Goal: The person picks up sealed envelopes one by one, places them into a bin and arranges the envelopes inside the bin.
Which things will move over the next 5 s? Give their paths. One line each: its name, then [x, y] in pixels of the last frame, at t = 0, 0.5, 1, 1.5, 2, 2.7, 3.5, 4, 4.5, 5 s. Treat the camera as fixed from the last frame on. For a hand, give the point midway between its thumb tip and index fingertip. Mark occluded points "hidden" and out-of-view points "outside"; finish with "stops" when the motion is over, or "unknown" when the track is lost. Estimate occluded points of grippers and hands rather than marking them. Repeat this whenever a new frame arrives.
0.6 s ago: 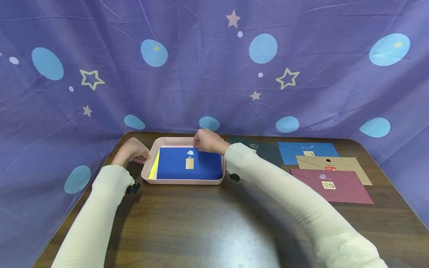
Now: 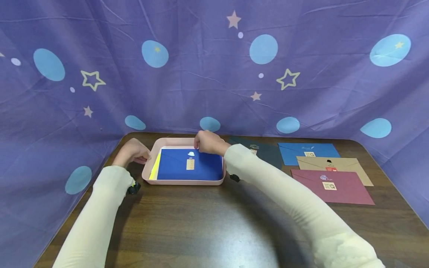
right hand: [193, 149] [193, 150] [196, 150] [210, 145] [240, 139] [278, 148] [305, 171] [311, 175] [315, 177] [315, 177]

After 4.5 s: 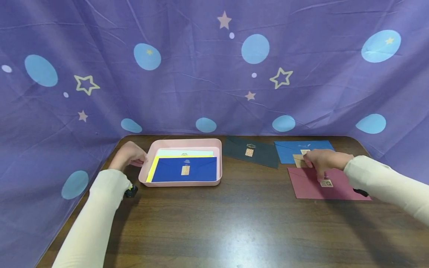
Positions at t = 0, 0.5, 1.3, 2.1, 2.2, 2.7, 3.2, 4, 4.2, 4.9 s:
maroon envelope: [328, 183] [328, 184] [329, 184] [328, 183] [328, 183] [321, 179] [313, 176] [298, 169] [289, 166] [270, 154]
right hand: [310, 174] [311, 175] [311, 176] [312, 170] [313, 170] [313, 164] [304, 160] [293, 151] [287, 147] [273, 139]

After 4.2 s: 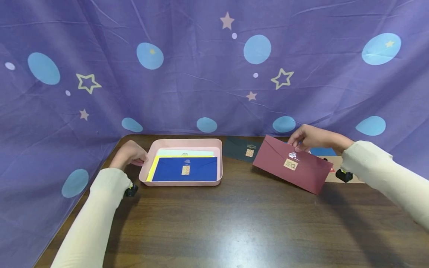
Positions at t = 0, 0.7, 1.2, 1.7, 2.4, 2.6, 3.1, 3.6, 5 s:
maroon envelope: [292, 165] [273, 154] [255, 142] [230, 132] [201, 140] [199, 143] [186, 150] [189, 154] [187, 163]
right hand: [287, 148] [274, 139] [259, 128] [237, 119] [203, 126] [199, 129] [186, 134] [186, 140] [181, 150]

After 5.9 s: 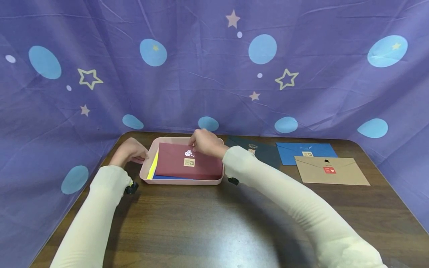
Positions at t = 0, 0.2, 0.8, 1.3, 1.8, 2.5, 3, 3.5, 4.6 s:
right hand: [186, 148] [185, 149] [188, 153] [193, 154] [193, 156] [194, 157] [195, 156] [196, 153] [250, 125]

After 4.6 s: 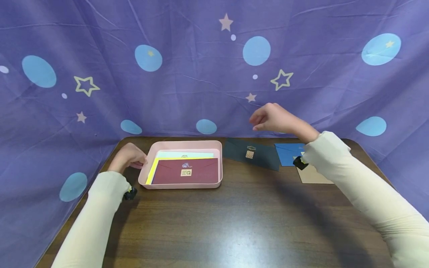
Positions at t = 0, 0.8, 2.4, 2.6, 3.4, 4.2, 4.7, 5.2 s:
tan envelope with red stamp: [316, 176] [316, 176] [316, 176] [316, 176] [331, 166] [330, 173] [317, 171] [310, 164]
right hand: [247, 127] [293, 134] [328, 161] [329, 162] [332, 166] [331, 166] [321, 160] [315, 155]

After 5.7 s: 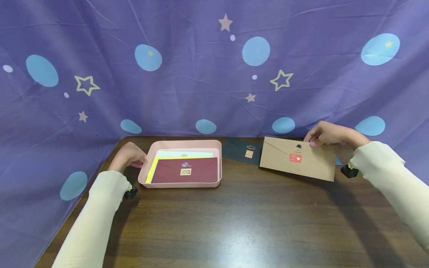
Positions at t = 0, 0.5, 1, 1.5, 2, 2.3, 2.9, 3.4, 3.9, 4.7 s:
tan envelope with red stamp: [297, 159] [280, 152] [271, 149] [261, 146] [252, 145] [244, 143] [231, 143] [221, 144] [216, 147] [210, 154]
right hand: [302, 144] [286, 138] [276, 134] [268, 130] [258, 128] [251, 127] [238, 127] [227, 128] [221, 132] [212, 136]

